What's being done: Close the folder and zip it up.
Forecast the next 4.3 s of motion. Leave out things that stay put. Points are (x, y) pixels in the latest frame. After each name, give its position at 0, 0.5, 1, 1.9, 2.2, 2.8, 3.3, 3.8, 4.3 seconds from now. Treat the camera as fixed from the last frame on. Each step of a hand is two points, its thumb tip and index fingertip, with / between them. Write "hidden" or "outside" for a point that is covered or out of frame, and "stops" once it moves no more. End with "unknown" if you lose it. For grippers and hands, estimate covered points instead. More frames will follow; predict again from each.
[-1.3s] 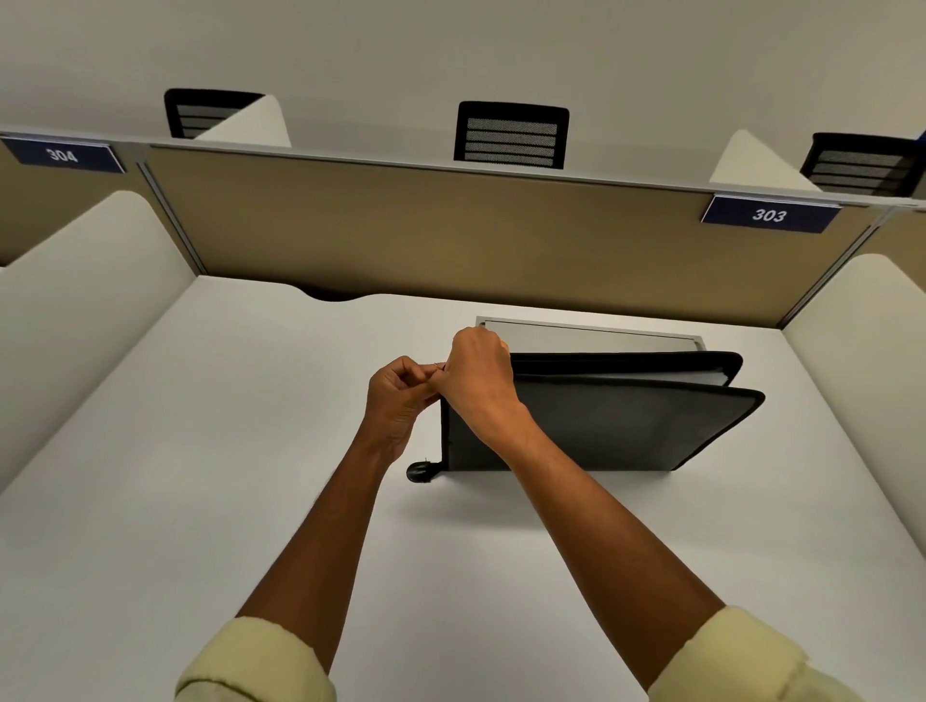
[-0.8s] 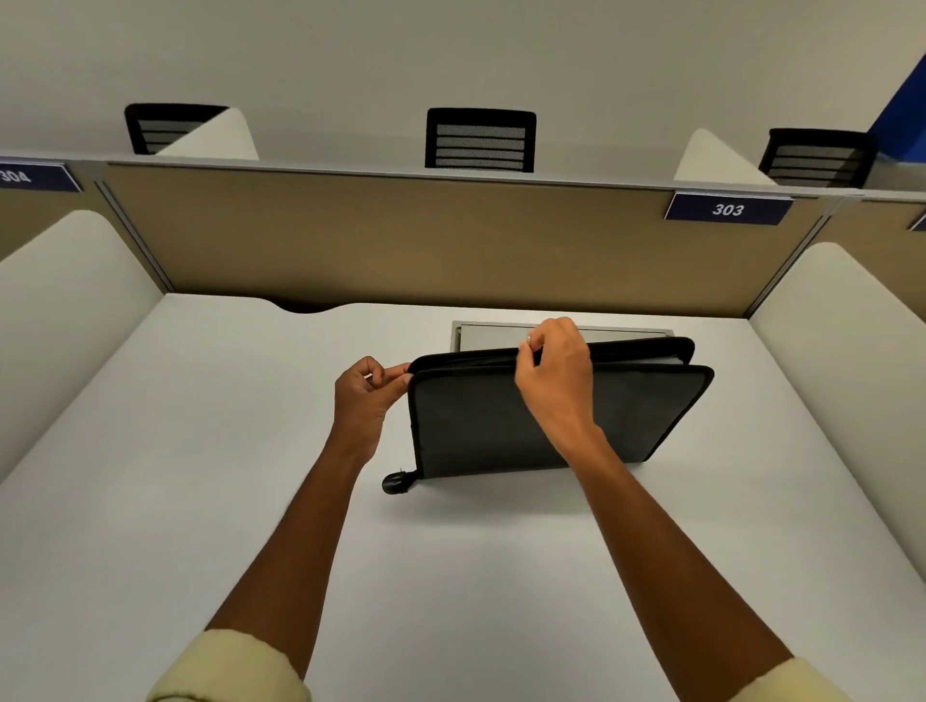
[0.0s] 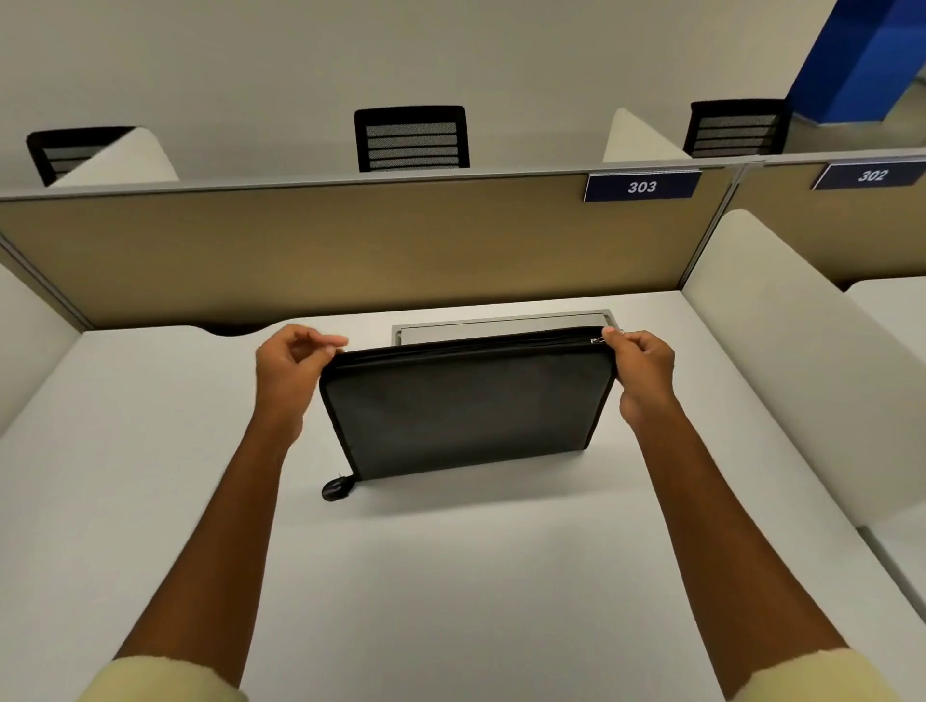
black zippered folder: (472, 405) (480, 402) (518, 354) (477, 381) (461, 383) (473, 377) stops
left hand: (331, 355)/(328, 349) (533, 339)/(513, 359) (514, 283)/(518, 291) (372, 360)/(393, 355) (360, 363)/(377, 355) (362, 335)/(380, 325) (368, 324)/(382, 308) (379, 304)/(378, 304) (376, 301)/(376, 302)
right hand: (605, 331)/(607, 342) (605, 333)/(610, 345) (626, 237)/(627, 244) (368, 299)/(379, 315) (417, 281)/(433, 288) (349, 293)/(361, 309) (430, 270)/(445, 284) (388, 277)/(400, 285) (548, 249)/(561, 261)

